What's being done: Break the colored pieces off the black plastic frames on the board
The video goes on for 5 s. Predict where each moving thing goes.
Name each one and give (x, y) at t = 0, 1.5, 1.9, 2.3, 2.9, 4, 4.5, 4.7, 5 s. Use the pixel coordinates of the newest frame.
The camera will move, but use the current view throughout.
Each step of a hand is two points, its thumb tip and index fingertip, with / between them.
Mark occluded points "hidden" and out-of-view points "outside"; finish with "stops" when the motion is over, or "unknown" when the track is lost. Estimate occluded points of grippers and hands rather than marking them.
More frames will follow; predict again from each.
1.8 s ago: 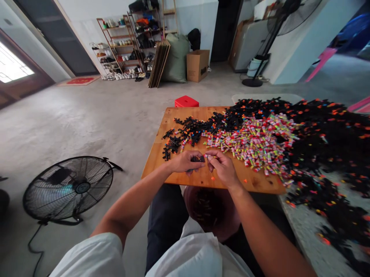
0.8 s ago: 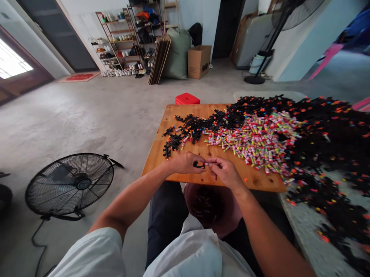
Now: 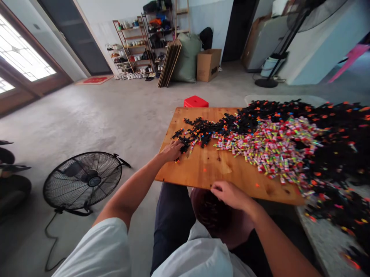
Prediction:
black plastic toy gun: hidden (200, 155) (203, 158) (206, 163) hidden hidden hidden hidden hidden
black plastic toy gun: hidden (172, 158) (172, 158) (172, 158) (176, 160) (187, 157) (194, 153) stops
right hand: (213, 188)/(212, 192) (215, 157)/(212, 155) (218, 159)/(214, 160) (217, 159)/(214, 161) (207, 174)/(207, 179) (197, 167)/(196, 167) (199, 171)/(196, 171) (199, 171)/(196, 173) (198, 174)/(195, 177)

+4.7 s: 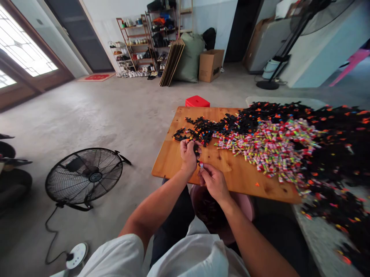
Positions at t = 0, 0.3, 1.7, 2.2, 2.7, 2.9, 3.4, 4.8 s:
black plastic toy gun: hidden hidden (191, 154) (199, 153) (204, 152) (205, 154) (208, 159) hidden
pink and yellow candy stick: hidden hidden (217, 147) (213, 145) (214, 150) (214, 151) (216, 158) hidden
left hand: (193, 140)/(191, 143) (193, 142)/(191, 145) (188, 139)/(189, 143) (205, 151)/(203, 150) (212, 156)/(211, 155) (213, 159)/(212, 160) (214, 165)/(211, 167) (196, 156)/(190, 155)
right hand: (200, 168)/(197, 170) (199, 171)/(196, 174) (219, 151)/(218, 149) (216, 146)/(218, 147) (216, 150)/(213, 149) (216, 151)/(213, 151) (219, 159)/(216, 156) (225, 160)/(222, 162)

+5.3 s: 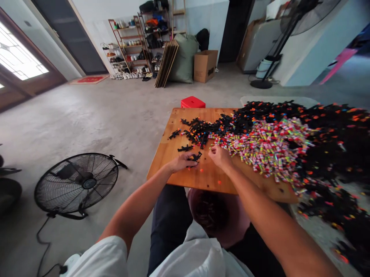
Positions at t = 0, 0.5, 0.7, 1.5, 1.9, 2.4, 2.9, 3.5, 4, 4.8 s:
black plastic toy gun: (195, 157) (200, 159) (198, 159) (201, 162) (202, 163) (205, 165) (207, 169) (206, 170) stops
pink and yellow candy stick: (211, 148) (208, 158) (208, 159) (211, 162) (211, 164) (213, 164) (215, 170) (216, 173) (219, 174) (219, 173)
left hand: (199, 164)/(200, 159) (208, 163)/(206, 164) (208, 164)/(207, 163) (208, 166)/(206, 165) (210, 167)/(208, 166) (212, 169)/(209, 168) (213, 174)/(210, 174) (213, 174)/(211, 173) (217, 179)/(215, 176) (214, 176)/(214, 177)
right hand: (212, 152)/(211, 153) (209, 158)/(206, 156) (209, 158)/(206, 157) (208, 161)/(206, 159) (213, 162)/(211, 160) (216, 164)/(213, 162) (217, 172)/(213, 168) (220, 175)/(217, 173) stops

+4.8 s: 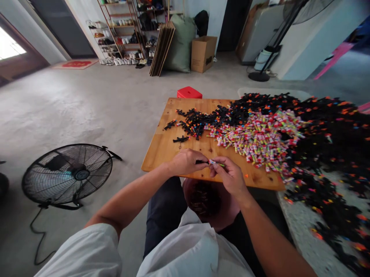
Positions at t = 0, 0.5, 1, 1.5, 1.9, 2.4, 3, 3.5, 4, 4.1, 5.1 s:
black plastic toy gun: (202, 162) (202, 166) (203, 179) (204, 179) hidden hidden hidden hidden hidden hidden hidden
pink and yellow candy stick: (213, 162) (213, 169) (212, 180) (212, 180) (207, 199) hidden hidden hidden hidden hidden hidden
black plastic toy gun: (181, 139) (181, 139) (181, 139) (181, 139) (181, 141) (180, 142) (190, 144) (194, 144) (197, 143) (197, 143) (201, 148)
pink and yellow candy stick: hidden hidden hidden hidden hidden hidden (200, 153) (202, 156) (205, 158) (205, 158) (211, 159)
left hand: (209, 165)/(208, 166) (210, 171)/(208, 174) (212, 183)/(207, 184) (210, 186)/(212, 183) (190, 145)/(192, 144) (188, 138)/(182, 137) (191, 134)/(190, 138) (191, 132)/(194, 134) (190, 132)/(192, 132) (190, 131)/(192, 132) (192, 138)/(195, 138)
right hand: (214, 165)/(212, 161) (213, 170)/(211, 168) (212, 180)/(210, 181) (213, 180)/(212, 182) (209, 191)/(211, 194) (209, 137)/(207, 137) (203, 157)/(201, 153) (205, 161)/(202, 154) (209, 161)/(205, 156) (209, 161)/(205, 156) (217, 160)/(214, 157)

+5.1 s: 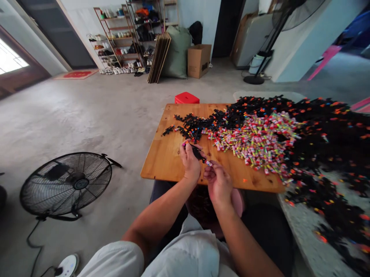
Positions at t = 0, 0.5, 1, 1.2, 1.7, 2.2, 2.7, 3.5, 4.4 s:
pink and yellow candy stick: (209, 163) (218, 196) hidden hidden hidden hidden hidden hidden hidden
black plastic toy gun: hidden (196, 138) (197, 139) (195, 144) (196, 151) (199, 151) (199, 149) (199, 160) hidden
pink and yellow candy stick: hidden hidden hidden (208, 149) (210, 151) (207, 157) (208, 158) (211, 173) hidden
left hand: (189, 144)/(192, 144) (195, 139)/(193, 138) (201, 136)/(198, 136) (196, 137)/(195, 140) (196, 144)/(195, 145) (198, 143)/(200, 145) (200, 144)/(202, 146) (206, 156)/(207, 159) (187, 139)/(185, 139)
right hand: (215, 164)/(212, 162) (213, 189)/(219, 196) (218, 147)/(220, 144) (208, 150)/(210, 150) (209, 153)/(210, 154) (208, 158)/(209, 158) (209, 161)/(210, 160) (214, 175)/(216, 176) (203, 161)/(204, 163)

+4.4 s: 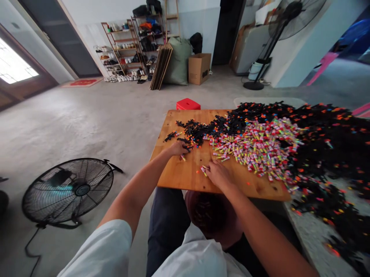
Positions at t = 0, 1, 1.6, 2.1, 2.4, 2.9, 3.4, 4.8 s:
black plastic toy gun: (187, 146) (198, 156) (200, 156) (201, 157) (203, 160) hidden hidden hidden
pink and yellow candy stick: (207, 167) (206, 167) (208, 169) (207, 174) (208, 177) hidden hidden hidden
black plastic toy gun: hidden hidden hidden hidden hidden (185, 141) (184, 145) (203, 154)
pink and yellow candy stick: (203, 172) (203, 172) (203, 172) (203, 172) (203, 172) (203, 172) (203, 170) (212, 169)
left hand: (189, 145)/(187, 145) (200, 151)/(197, 150) (203, 153)/(198, 151) (201, 156)/(198, 154) (205, 159)/(203, 159) (180, 143)/(184, 140) (187, 150)/(185, 149) (203, 148)/(205, 152)
right hand: (205, 167)/(207, 169) (207, 168)/(206, 166) (209, 169)/(209, 169) (208, 175)/(207, 172) (210, 177)/(210, 177) (216, 193)/(217, 197) (203, 169)/(204, 171) (209, 167)/(208, 169)

